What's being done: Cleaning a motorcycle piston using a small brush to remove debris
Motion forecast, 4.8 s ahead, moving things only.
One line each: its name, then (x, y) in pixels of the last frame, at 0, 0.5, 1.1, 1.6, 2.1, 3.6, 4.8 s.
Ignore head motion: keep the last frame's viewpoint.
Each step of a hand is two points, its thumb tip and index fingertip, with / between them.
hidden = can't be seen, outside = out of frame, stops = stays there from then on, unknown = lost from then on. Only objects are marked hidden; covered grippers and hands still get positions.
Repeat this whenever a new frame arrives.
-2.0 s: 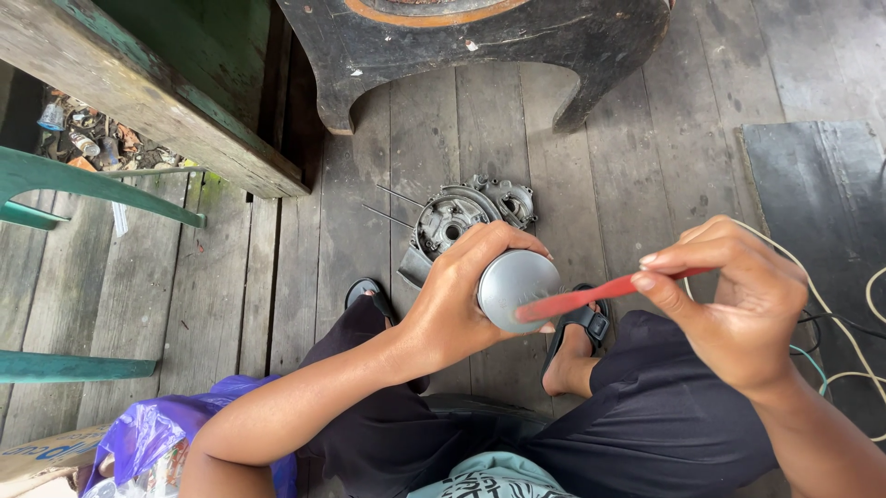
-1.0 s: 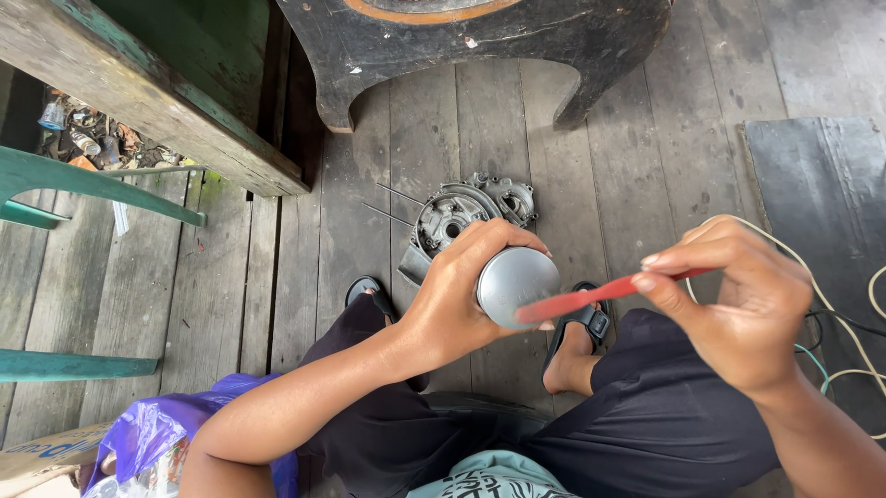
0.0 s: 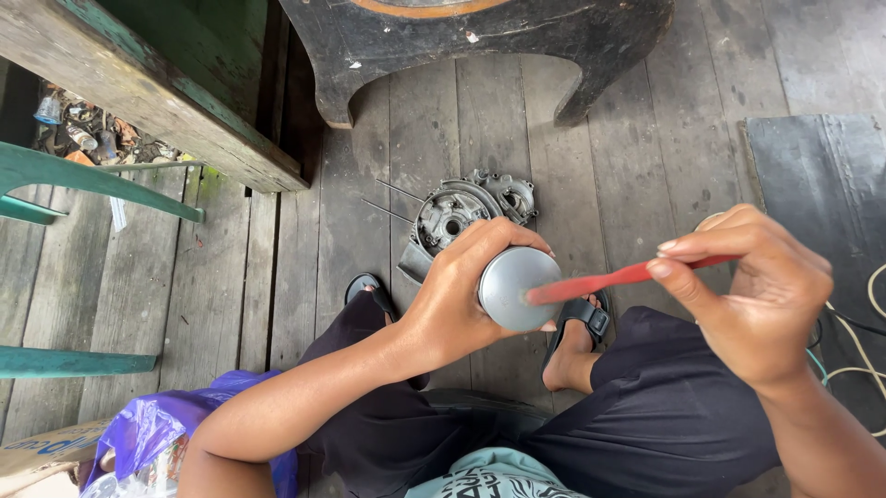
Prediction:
red-handled wire brush: (630, 274) (621, 284) (626, 281) (613, 293) (609, 296) (614, 305) (621, 295)
left hand: (548, 330)/(543, 257) (551, 329)/(539, 256) (553, 327)/(541, 257) (541, 324)/(543, 257) (546, 322)/(544, 257) (563, 353)/(542, 275) (561, 348)/(546, 266)
right hand: (649, 267)/(678, 254) (638, 278)/(664, 263) (645, 273)/(670, 260) (635, 286)/(662, 270) (631, 288)/(655, 273) (633, 293)/(659, 279) (641, 285)/(670, 270)

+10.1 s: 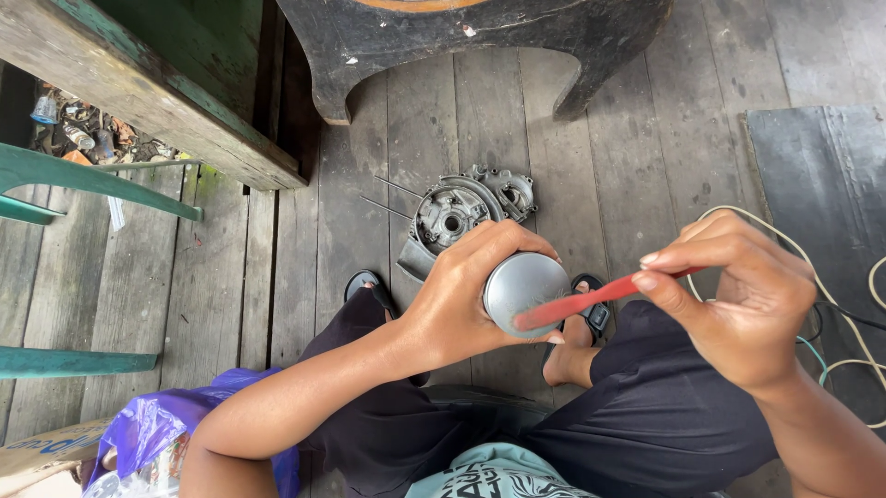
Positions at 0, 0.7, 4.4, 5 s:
silver metal piston: (527, 293) (526, 298) (493, 299) (473, 275)
red-handled wire brush: (616, 289) (632, 272) hidden (609, 284)
left hand: (555, 334)/(546, 264) (555, 337)/(550, 263) (508, 287)/(514, 269) (502, 292)/(507, 255)
right hand: (636, 278)/(662, 265) (654, 260)/(683, 249) unknown

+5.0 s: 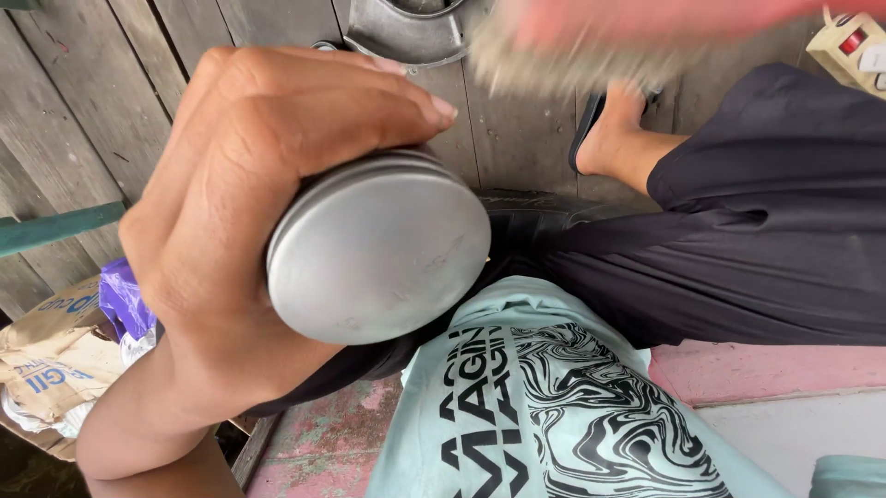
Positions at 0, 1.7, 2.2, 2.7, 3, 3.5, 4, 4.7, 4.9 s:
silver metal piston: (377, 249) (428, 286) (423, 362) (442, 339) (437, 364) (444, 339) (441, 354) (421, 339) (430, 341)
red-handled wire brush: (699, 19) (727, 224) (717, 204) (704, 177) (725, 186) (797, 79) (683, 193) (732, 99) (659, 194)
left hand: (460, 260)/(458, 173) (489, 263)/(477, 173) (483, 307)/(482, 260) (511, 281)/(498, 249) (506, 318)/(514, 262) (537, 430)/(465, 265) (496, 326)/(475, 296) (501, 314)/(456, 295) (487, 310)/(460, 296)
right hand: (814, 138)/(810, 103) (846, 188)/(835, 147) unknown

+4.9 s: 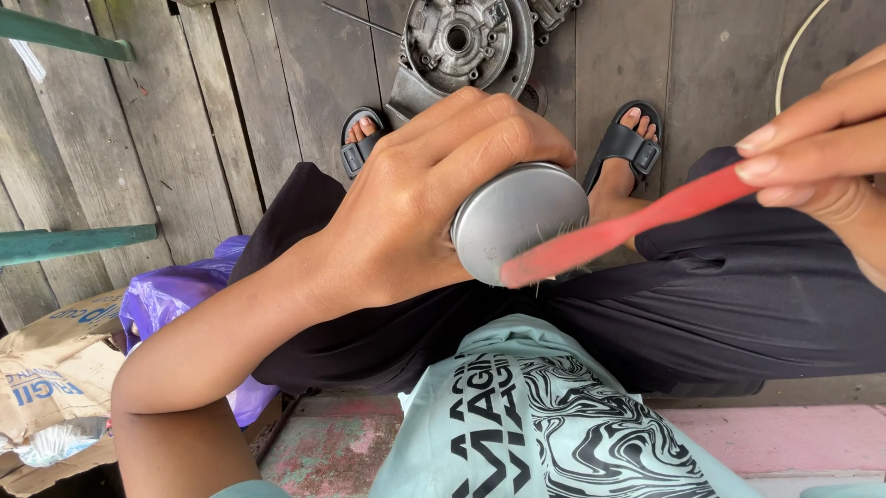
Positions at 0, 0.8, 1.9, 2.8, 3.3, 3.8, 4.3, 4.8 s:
silver metal piston: (521, 223) (524, 216) (527, 223) (543, 217) (548, 216) (539, 223) stops
red-handled wire brush: (653, 216) (659, 215) (689, 186) (690, 179) (700, 181) (725, 156) (703, 175) (687, 195)
left hand: (552, 219)/(560, 165) (561, 212)/(564, 157) (556, 223)/(573, 165) (579, 253)/(585, 163) (577, 246)/(597, 165) (572, 240)/(593, 170) (564, 248)/(586, 174) (624, 244)/(592, 173)
right hand: (771, 189)/(759, 179) (777, 182)/(771, 180) (803, 149)/(810, 152) (809, 160)/(802, 156) (813, 143)/(829, 151) (870, 136)/(861, 125) (833, 157)/(832, 158) (812, 174)/(798, 165)

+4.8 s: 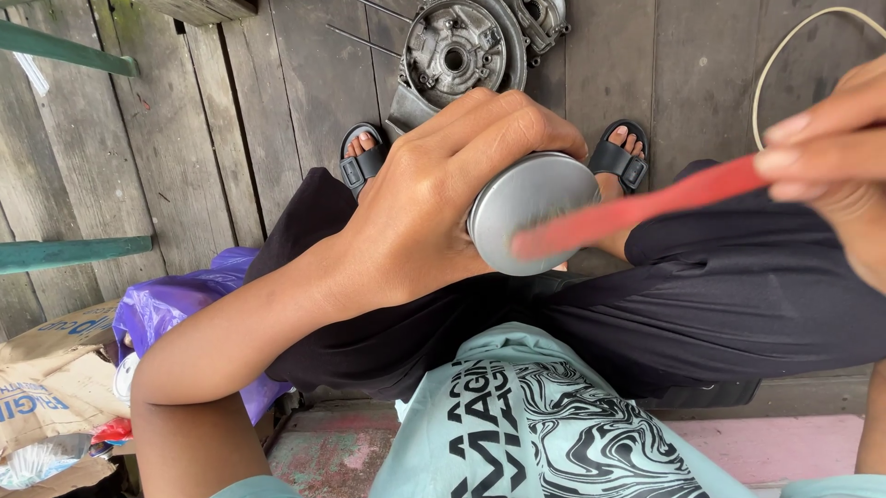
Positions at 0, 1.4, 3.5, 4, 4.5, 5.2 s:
silver metal piston: (533, 213) (535, 225) (413, 215) (401, 217) (425, 208) (510, 174)
red-handled wire brush: (670, 199) (658, 222) hidden hidden (546, 129) (611, 180)
left hand: (606, 229)/(575, 163) (566, 234)/(575, 175) (487, 264)/(438, 160) (477, 262)/(425, 170) (483, 253)/(448, 166) (558, 235)/(537, 119)
right hand: (780, 177)/(767, 170) (752, 185)/(754, 184) unknown

